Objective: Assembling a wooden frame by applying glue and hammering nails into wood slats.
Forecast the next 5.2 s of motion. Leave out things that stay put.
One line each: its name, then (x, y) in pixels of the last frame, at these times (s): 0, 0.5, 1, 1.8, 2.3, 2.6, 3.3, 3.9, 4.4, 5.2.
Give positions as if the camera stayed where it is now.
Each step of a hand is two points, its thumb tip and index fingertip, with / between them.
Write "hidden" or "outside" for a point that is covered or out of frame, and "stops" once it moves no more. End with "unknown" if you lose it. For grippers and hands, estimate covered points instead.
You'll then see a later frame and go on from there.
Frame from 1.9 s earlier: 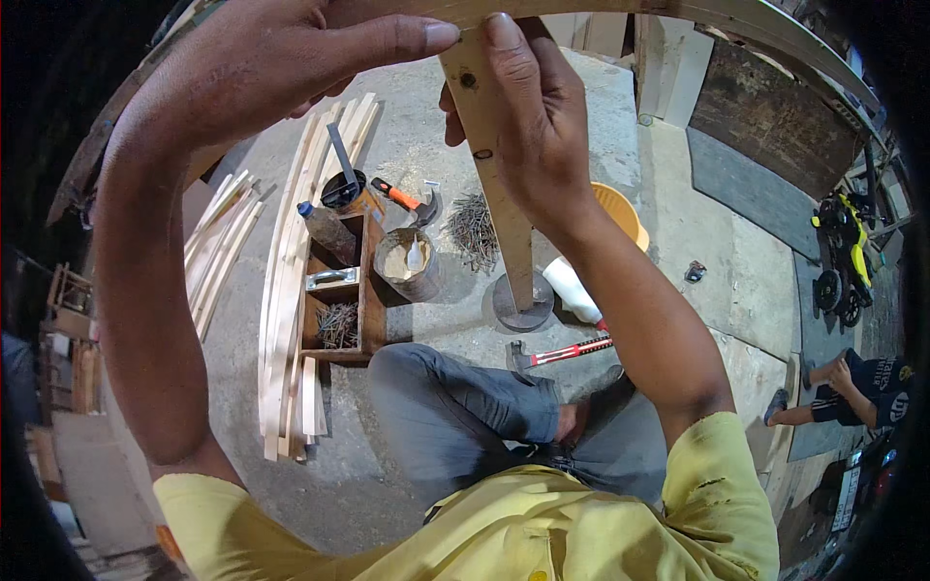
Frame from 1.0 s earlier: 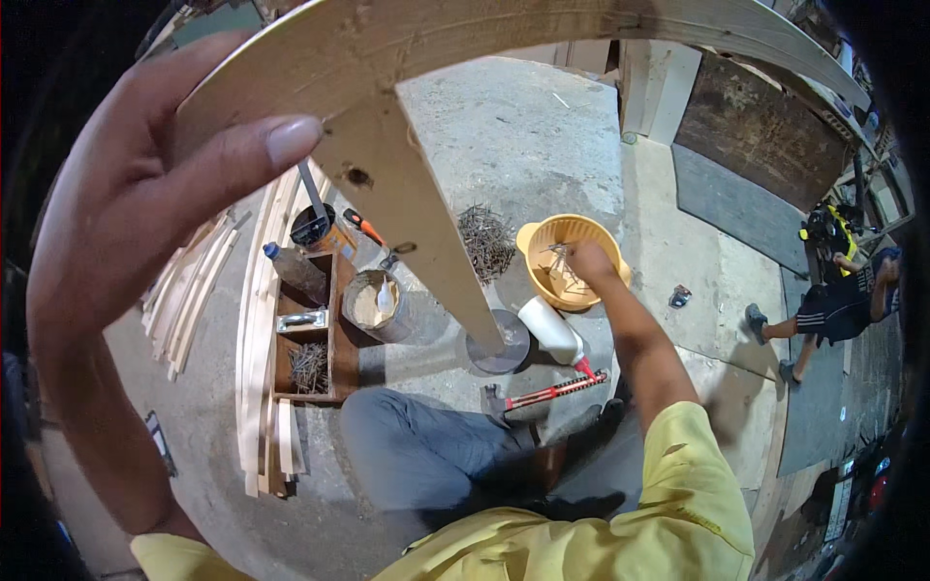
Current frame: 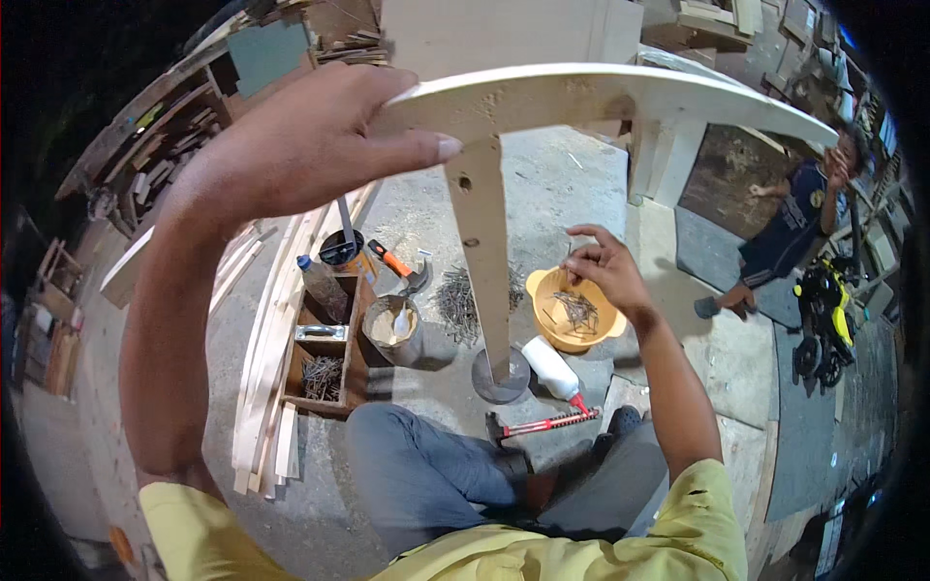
T-shaped wooden frame: (477, 186) (445, 181) (417, 176) (468, 191) (476, 205) (470, 208) (472, 209) (479, 208) (479, 206) (497, 212)
steel nail: hidden hidden hidden hidden (586, 68) (440, 30) (441, 78) (458, 75) (455, 73) hidden
left hand: (444, 154)/(407, 123) (418, 152)/(384, 113) (394, 136)/(360, 112) (439, 166)/(400, 132) (439, 175)/(378, 160) (441, 184)/(387, 166) (444, 187)/(395, 163) (427, 179)/(398, 150) (430, 181)/(388, 147) (491, 185)/(406, 140)
right hand: (571, 264)/(569, 242) (577, 303)/(573, 291) (584, 302)/(583, 304) (579, 286)/(579, 260) (589, 101)/outside (444, 37)/outside (463, 89)/(449, 66) (516, 177)/(473, 122) (514, 177)/(471, 120) (535, 428)/(534, 408)

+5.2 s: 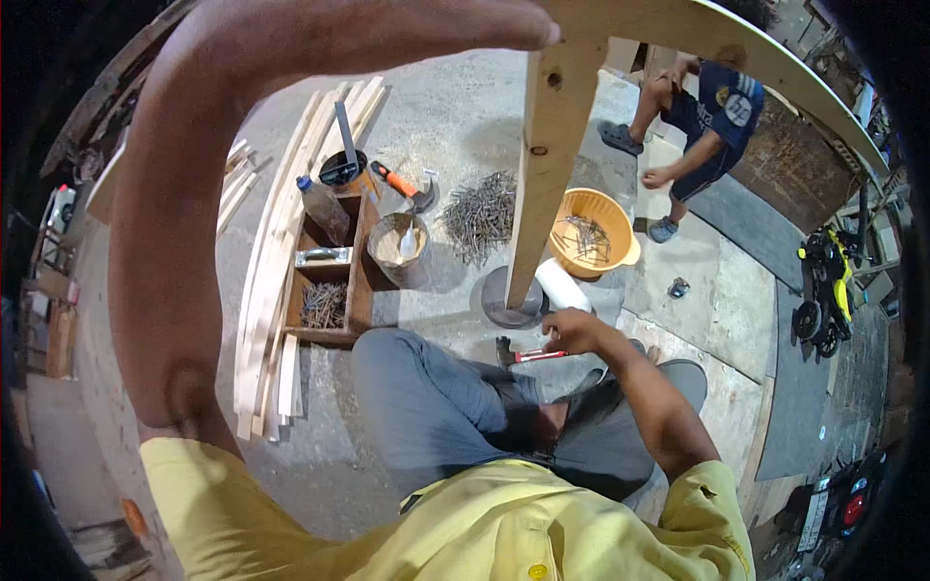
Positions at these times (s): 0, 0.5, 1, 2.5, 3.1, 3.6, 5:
T-shaped wooden frame: (564, 87) (587, 87) (607, 92) (601, 82) (601, 82) (600, 83) (593, 76)
left hand: (566, 52)/(454, 10) (614, 50)/(501, 3) (628, 38)/(524, 20) (596, 46)/(523, 15) (589, 39)/outside (587, 42)/(537, 15) (587, 34)/(523, 12)

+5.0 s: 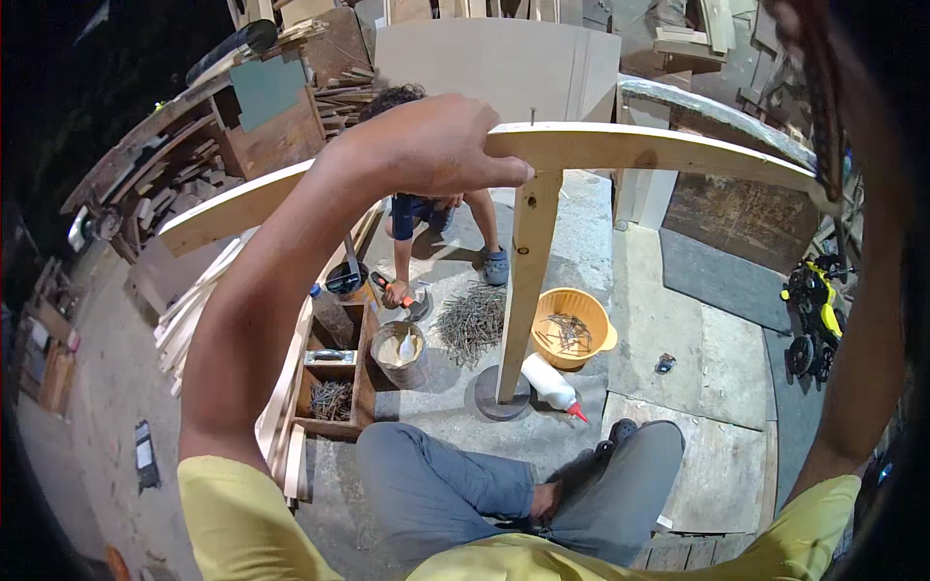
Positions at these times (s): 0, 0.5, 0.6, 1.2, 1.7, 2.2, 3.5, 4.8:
T-shaped wooden frame: (536, 206) (538, 207) (538, 207) (544, 211) (544, 212) (543, 213) (466, 225) (480, 218)
red-handled claw hammer: (817, 73) (820, 69) (778, 88) (676, 10) (820, 67) (796, 62) (538, 461) (538, 461)
left hand: (527, 177)/(484, 158) (521, 183)/(476, 160) (522, 180)/(478, 153) (527, 181)/(489, 150) (524, 184)/(486, 167) (523, 188)/(488, 164) (476, 192)/(417, 163) (471, 183)/(438, 150)
right hand: outside (761, 41)/(748, 24) (751, 71)/(736, 56) (718, 71)/(706, 45) (750, 25)/(738, 7) (723, 41)/(722, 51) (489, 285)/(510, 249) (561, 266)/(561, 260)

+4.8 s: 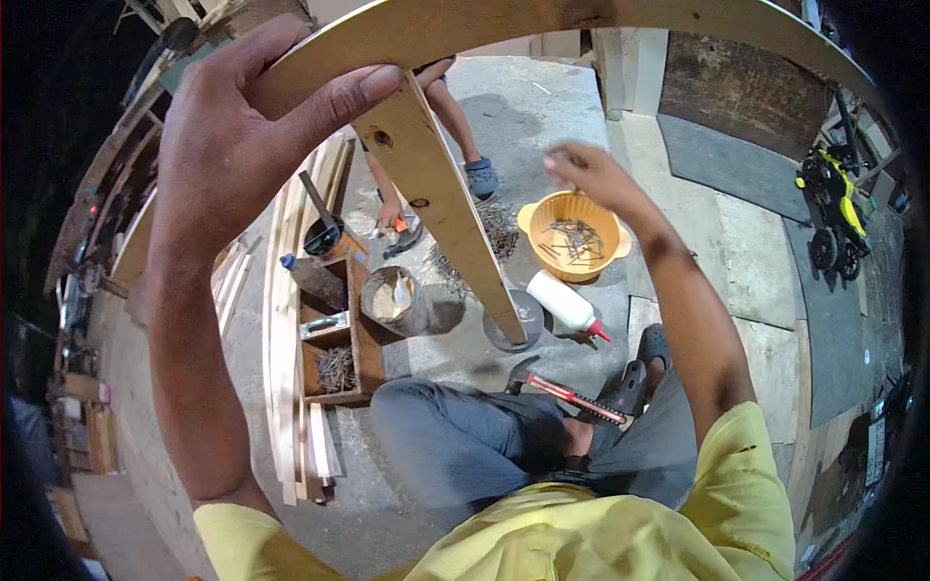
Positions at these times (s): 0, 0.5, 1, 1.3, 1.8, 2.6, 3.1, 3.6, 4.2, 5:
T-shaped wooden frame: (400, 139) (367, 138) (355, 148) (355, 151) (403, 159) (417, 152) (416, 154) (417, 136) stops
left hand: (365, 98)/(323, 73) (348, 99)/(313, 62) (337, 117)/(294, 67) (335, 116)/(298, 90) (391, 108)/(314, 97) (419, 119)/(330, 109) (415, 106)/(327, 74) (410, 82)/(337, 79) (406, 81)/(333, 66) (411, 83)/(331, 80)
right hand: (547, 171)/(547, 164) (587, 242)/(588, 245) (589, 241)/(592, 243) (586, 221)/(585, 219) unknown

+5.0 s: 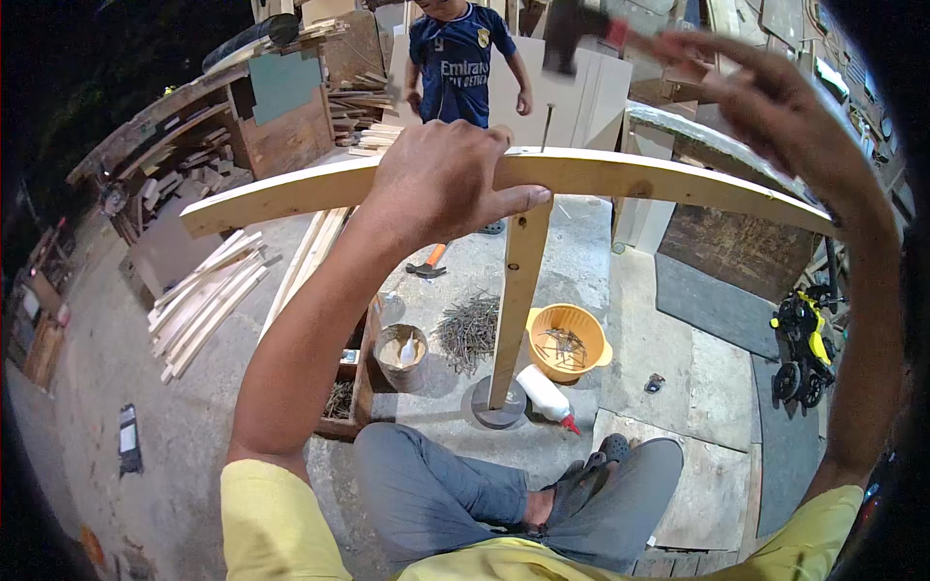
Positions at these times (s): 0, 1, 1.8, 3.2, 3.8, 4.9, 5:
T-shaped wooden frame: (527, 229) (541, 231) (535, 228) (530, 225) (370, 242) (265, 378) (271, 383)
red-handled claw hammer: (654, 48) (826, 97) (694, 34) (688, 41) (533, 434) (520, 467) (520, 467)
steel nail: (546, 128) (564, 143) (555, 148) hidden hidden hidden hidden
left hand: (537, 197)/(480, 168) (559, 205)/(499, 173) (546, 198)/(495, 167) (550, 199)/(506, 125) (354, 216)/(324, 200) (220, 376)/(254, 352) (227, 378)/(258, 354)
right hand: (721, 87)/(706, 50) (777, 16)/outside (766, 109)/(751, 66) (706, 108)/(685, 59) (557, 449)/(541, 430) (616, 477)/(534, 485) (610, 487)/(532, 485)

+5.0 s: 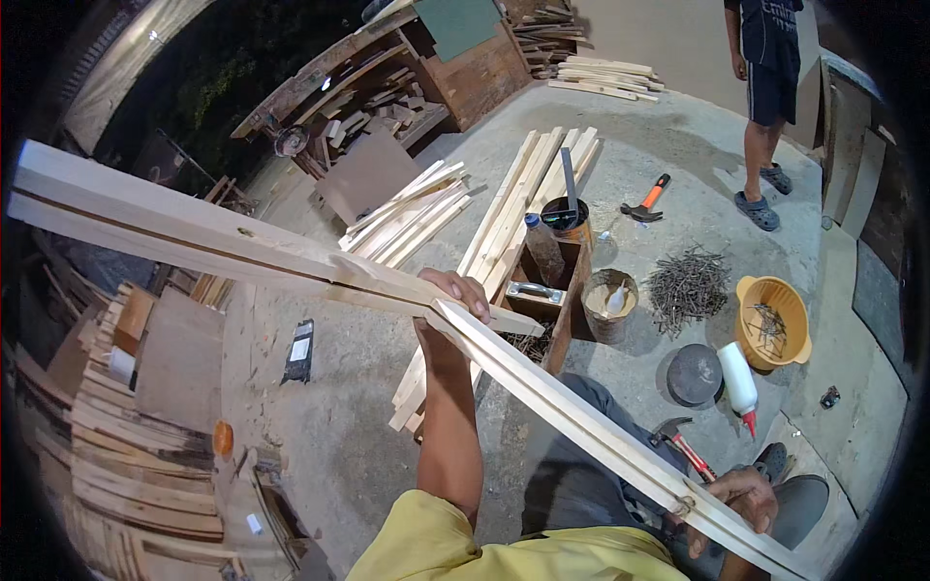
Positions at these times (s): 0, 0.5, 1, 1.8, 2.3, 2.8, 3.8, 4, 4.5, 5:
T-shaped wooden frame: (465, 328) (468, 330) (493, 319) (537, 257) (514, 264) (463, 124) (384, 285) (409, 338) (411, 419) (412, 426)
left hand: (413, 318)/(454, 292) (422, 320)/(463, 303) (433, 300)/(469, 291) (471, 246)/(499, 240) (456, 248)/(477, 241) outside (427, 286)/(423, 264) (448, 344)/(445, 328) (440, 419)/(435, 403) (459, 425)/(444, 401)
right hand: (763, 524)/(699, 493) (762, 515)/(697, 483) (767, 491)/(705, 469) (773, 424)/(803, 375) (762, 424)/(784, 384) (612, 395)/(643, 363) (716, 371)/(719, 353) (721, 392)/(724, 381) (696, 407)/(697, 403) (751, 366)/(754, 361)

